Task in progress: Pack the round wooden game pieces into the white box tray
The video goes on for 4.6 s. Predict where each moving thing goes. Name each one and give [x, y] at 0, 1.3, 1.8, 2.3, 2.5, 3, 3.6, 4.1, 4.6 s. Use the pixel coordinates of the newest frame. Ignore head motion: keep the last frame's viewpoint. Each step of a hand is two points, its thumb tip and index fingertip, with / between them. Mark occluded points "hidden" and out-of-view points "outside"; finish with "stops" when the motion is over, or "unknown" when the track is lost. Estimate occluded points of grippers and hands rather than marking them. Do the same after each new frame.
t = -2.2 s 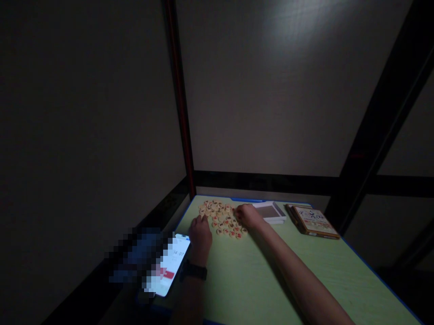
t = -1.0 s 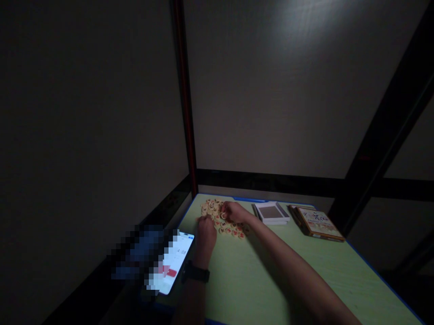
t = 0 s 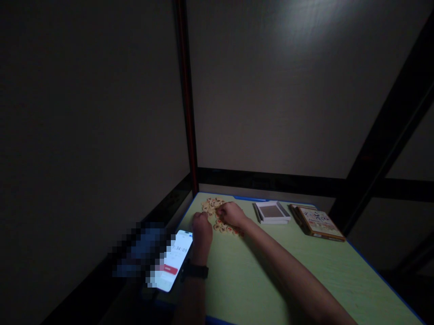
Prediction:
round wooden game piece: hidden [211, 213] [220, 213] [246, 219] [248, 221] [243, 216] hidden hidden hidden
left hand: [203, 220]/[207, 218] [201, 225]/[205, 224] [203, 224]/[207, 223] [207, 224]/[211, 222] [207, 223]/[210, 224] [212, 221]/[215, 219] [211, 217]/[217, 216] [213, 221]/[217, 220] [204, 213]/[207, 214]
right hand: [224, 216]/[220, 219] [213, 218]/[212, 216] [220, 209]/[220, 218] [250, 220]/[247, 221] [252, 220]/[250, 220] [247, 217]/[244, 213] [236, 210]/[230, 211] [240, 213]/[233, 214] [235, 211]/[232, 215]

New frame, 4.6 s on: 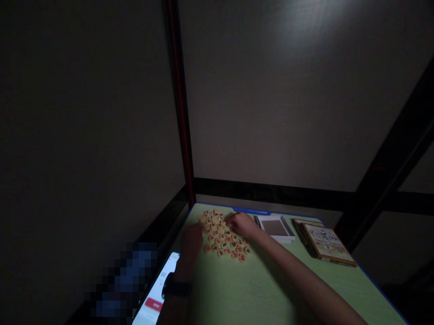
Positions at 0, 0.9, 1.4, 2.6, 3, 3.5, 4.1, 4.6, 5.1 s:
right hand: [234, 226]/[231, 230] [230, 231]/[224, 228] [231, 228]/[226, 231] [232, 222]/[226, 222] [234, 223]/[228, 225] [232, 227]/[229, 229] [235, 226]/[226, 228] [231, 225]/[227, 229] [222, 228]/[219, 225]

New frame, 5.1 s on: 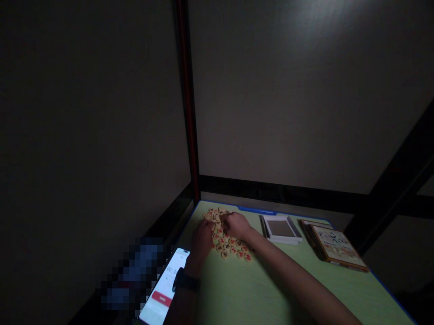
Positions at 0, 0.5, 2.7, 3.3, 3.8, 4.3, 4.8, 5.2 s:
right hand: [227, 226]/[223, 224] [231, 225]/[229, 223] [220, 224]/[217, 223] [209, 236]/[205, 235] [217, 225]/[215, 226] [219, 222]/[216, 223] [217, 221]/[216, 223] [220, 228]/[216, 225]

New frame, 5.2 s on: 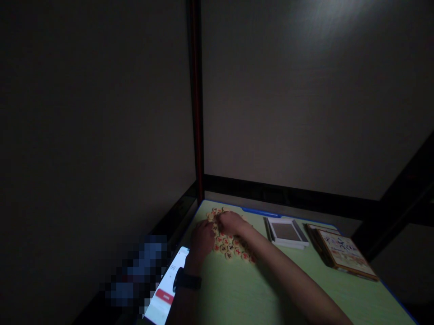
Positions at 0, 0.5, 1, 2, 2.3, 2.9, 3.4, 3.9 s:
left hand: [210, 229]/[214, 225] [209, 226]/[211, 226] [208, 223]/[210, 223] [208, 220]/[211, 221] [220, 220]/[223, 215] [213, 215]/[216, 213] [198, 224]/[201, 225] [200, 227]/[203, 229]
right hand: [223, 228]/[219, 225] [226, 227]/[220, 229] [244, 216]/[240, 214] [232, 221]/[225, 214] [232, 224]/[227, 220] [233, 227]/[228, 226] [229, 221]/[223, 219] [227, 221]/[222, 221]

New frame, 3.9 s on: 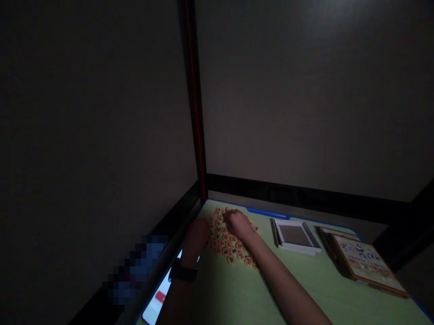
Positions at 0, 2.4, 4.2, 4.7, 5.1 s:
left hand: [203, 228]/[206, 229] [211, 214]/[215, 214] [207, 222]/[210, 222] [205, 221]/[205, 227] [203, 222]/[208, 223]
right hand: [231, 221]/[225, 221] [215, 218]/[211, 219] [218, 213]/[211, 211] [209, 221]/[204, 222] [237, 211]/[231, 213]

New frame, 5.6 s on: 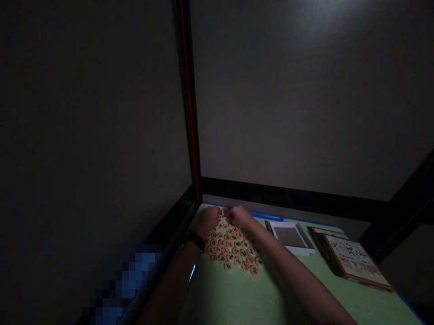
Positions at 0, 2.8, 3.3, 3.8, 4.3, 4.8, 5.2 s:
left hand: [217, 216]/[219, 215] [200, 222]/[203, 224] [203, 221]/[205, 223] [215, 222]/[217, 225] [214, 221]/[217, 221] [214, 218]/[218, 219] [209, 213]/[212, 216]
right hand: [231, 220]/[226, 220] [223, 219]/[220, 224] [219, 218]/[214, 220] [226, 220]/[220, 222] [229, 219]/[225, 222] [232, 220]/[227, 224] [218, 223]/[216, 223]

